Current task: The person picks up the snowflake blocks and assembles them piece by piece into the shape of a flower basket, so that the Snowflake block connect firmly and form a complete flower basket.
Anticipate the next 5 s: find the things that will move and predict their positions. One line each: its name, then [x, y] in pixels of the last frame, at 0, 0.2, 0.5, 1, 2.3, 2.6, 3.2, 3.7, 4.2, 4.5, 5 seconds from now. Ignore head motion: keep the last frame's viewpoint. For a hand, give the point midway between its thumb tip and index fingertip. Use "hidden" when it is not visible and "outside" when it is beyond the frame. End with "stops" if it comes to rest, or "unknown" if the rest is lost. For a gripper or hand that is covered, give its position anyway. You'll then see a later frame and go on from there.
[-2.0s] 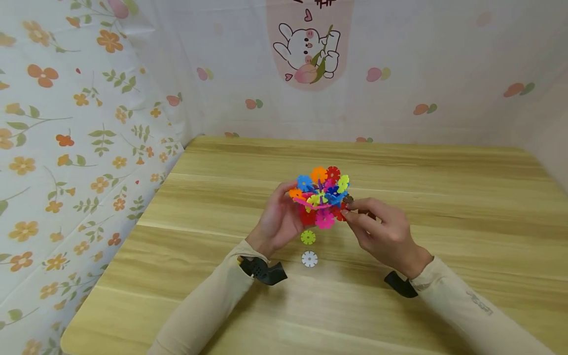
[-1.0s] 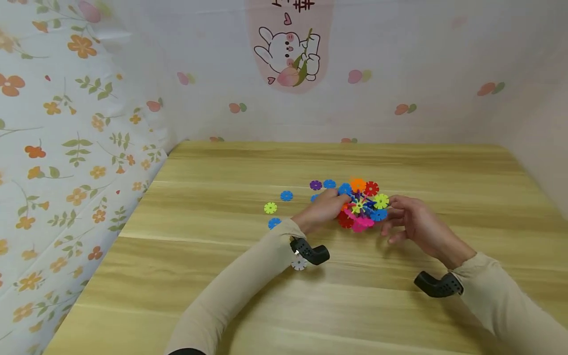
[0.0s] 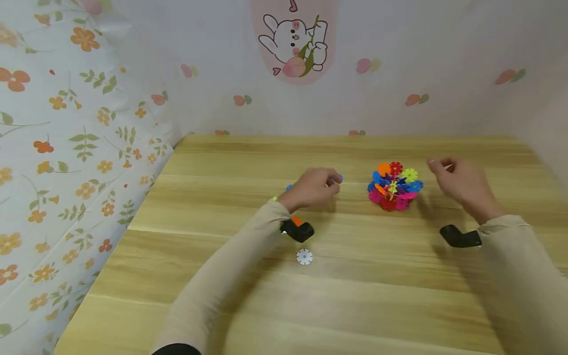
orange snowflake block: [296, 221] [296, 221] [296, 221] [295, 217] [287, 185] [292, 193] [293, 192] [299, 191] [300, 195] [303, 198] [285, 204]
blue snowflake block: [322, 193] [322, 193] [322, 193] [321, 199] [296, 177] [300, 180] [310, 196] [316, 193] [319, 194] [323, 201] [310, 196]
yellow-green snowflake block: [303, 235] [303, 235] [303, 235] [303, 235] [303, 235] [303, 236] [326, 193] [333, 191] [333, 190] [333, 193] [304, 190]
left hand: [342, 187] [300, 210] [297, 223] [298, 217] [299, 180] [300, 184] [314, 189] [319, 187] [323, 187] [328, 192] [307, 190]

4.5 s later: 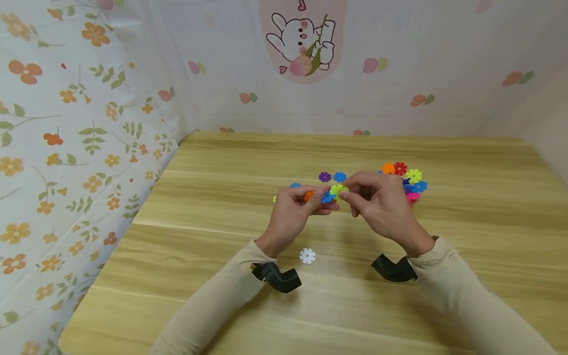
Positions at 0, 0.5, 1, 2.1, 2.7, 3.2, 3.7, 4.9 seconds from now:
orange snowflake block: [308, 195] [290, 202] [289, 189] [302, 201] [296, 209] [281, 198] [287, 202] [298, 212]
blue snowflake block: [328, 198] [315, 193] [304, 188] hidden [308, 199] [289, 188] [295, 192] hidden
yellow-green snowflake block: [338, 191] [308, 188] [317, 188] [322, 179] [321, 191] [295, 175] [303, 182] [312, 187]
white snowflake block: [307, 255] [307, 255] [311, 255] [337, 189] [332, 197] [307, 172] [316, 179] [330, 189]
blue snowflake block: [285, 216] [285, 216] [285, 216] [285, 216] [285, 216] [285, 216] [289, 219] [345, 190]
left hand: [332, 190] [311, 188] [318, 185] [325, 182] [327, 188] [302, 171] [313, 176] [332, 190]
right hand: [342, 195] [319, 225] [313, 262] [339, 189] [335, 199] [293, 216] [293, 223] [354, 194]

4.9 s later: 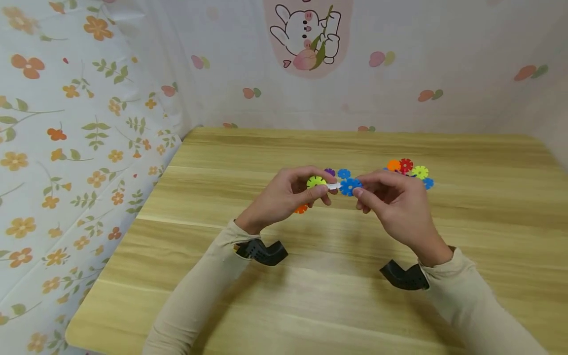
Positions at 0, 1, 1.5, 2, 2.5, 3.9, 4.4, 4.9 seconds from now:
orange snowflake block: [301, 208] [281, 211] [289, 214] [290, 220] [292, 220] [291, 218] [294, 219] [299, 217]
blue snowflake block: hidden [284, 199] [294, 204] [294, 208] hidden [291, 206] [293, 209] hidden
yellow-green snowflake block: [316, 183] [292, 190] [301, 195] [304, 198] [308, 198] [296, 197] stops
blue snowflake block: [350, 186] [314, 176] [325, 182] [326, 183] [329, 182] [312, 176] [311, 178] [315, 186]
purple snowflake block: [330, 173] [330, 173] [336, 177] [341, 181] [343, 187] [328, 177] [327, 180] [332, 187]
blue snowflake block: [344, 174] [344, 174] [344, 174] [344, 174] [344, 174] [340, 173] [339, 186] [350, 189]
left hand: [336, 186] [314, 179] [327, 184] [329, 184] [331, 185] [326, 174] [330, 183] [335, 191]
right hand: [358, 191] [334, 178] [338, 180] [348, 183] [349, 196] [348, 176] [344, 186] [355, 192]

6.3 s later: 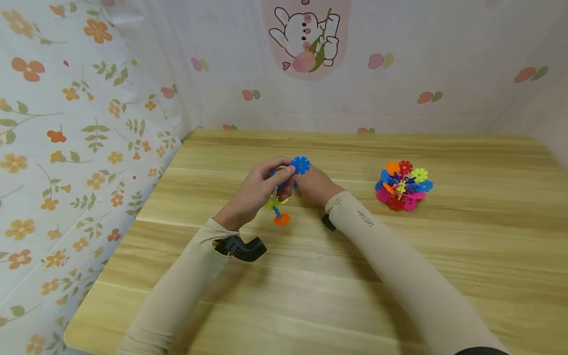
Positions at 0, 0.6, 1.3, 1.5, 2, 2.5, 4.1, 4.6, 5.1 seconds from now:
orange snowflake block: [281, 219] [286, 229] [289, 237] [289, 241] [297, 239] [306, 244] [294, 223] [278, 229] [284, 232]
blue snowflake block: [277, 212] [282, 221] [287, 227] [287, 230] [291, 236] hidden [287, 215] [273, 219] [280, 225]
yellow-green snowflake block: [272, 203] [277, 211] [287, 217] [286, 219] hidden hidden [282, 203] [270, 207] [276, 214]
blue snowflake block: [301, 165] [311, 175] [329, 190] [330, 192] [338, 209] [342, 218] [314, 167] [307, 174] [309, 184]
blue snowflake block: hidden [334, 176] [345, 198] [344, 202] [352, 219] [356, 227] [327, 172] [321, 183] [324, 191]
yellow-green snowflake block: hidden hidden hidden hidden hidden [280, 197] hidden [320, 193] [343, 196]
left hand: [301, 173] [312, 179] [332, 191] [333, 196] [338, 214] [341, 224] [321, 166] [318, 185] [326, 193]
right hand: [296, 184] [333, 182] [350, 199] [349, 203] [358, 223] [362, 233] [292, 204] [323, 193] [353, 198]

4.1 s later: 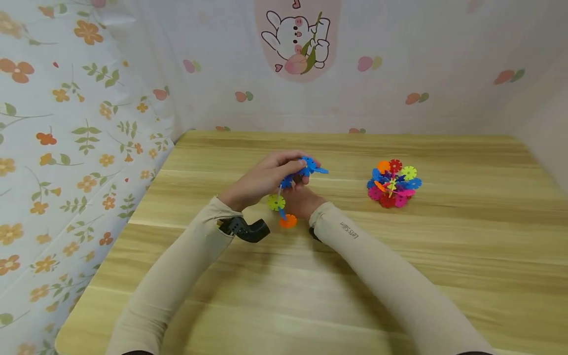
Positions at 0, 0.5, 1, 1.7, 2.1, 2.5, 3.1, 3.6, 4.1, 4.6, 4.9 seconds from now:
orange snowflake block: [288, 221] [273, 228] [279, 230] [286, 236] [290, 236] [298, 238] [300, 201] [349, 163] [370, 162] [372, 165] [373, 168]
blue snowflake block: [282, 214] [268, 218] [275, 223] [282, 230] [283, 230] [292, 231] [328, 186] [352, 155] [376, 157] [378, 160] [378, 163]
yellow-green snowflake block: [277, 202] [265, 206] [271, 213] [277, 219] [278, 221] [286, 220] [300, 178] [356, 144] [382, 147] [383, 152] [383, 154]
white snowflake block: [280, 191] hidden hidden hidden hidden hidden [310, 173] [369, 140] [394, 146] [395, 150] [395, 151]
blue snowflake block: [286, 182] hidden hidden hidden hidden hidden [319, 166] [383, 137] [408, 144] [410, 149] [409, 150]
purple snowflake block: hidden hidden hidden hidden hidden hidden [333, 167] [396, 144] [418, 153] [420, 157] [419, 158]
blue snowflake block: [307, 166] [300, 173] [303, 182] [307, 186] [307, 188] [313, 186] [348, 167] [410, 151] [427, 161] stops
blue snowflake block: [320, 171] [315, 182] [318, 189] [323, 194] [323, 194] [329, 192] [358, 179] [411, 164] [425, 174] stops
yellow-green snowflake block: hidden [314, 191] [336, 194] [339, 195] [339, 197] [344, 195] [364, 187] [412, 172] [425, 181] stops
left hand: [315, 165] [312, 184] [320, 191] [325, 196] [326, 197] [332, 194] [329, 175] [354, 159] [375, 162] [377, 165] [377, 169]
right hand: [286, 203] [317, 192] [345, 196] [347, 197] [347, 199] [349, 197] [367, 189] [418, 173] [428, 184] stops

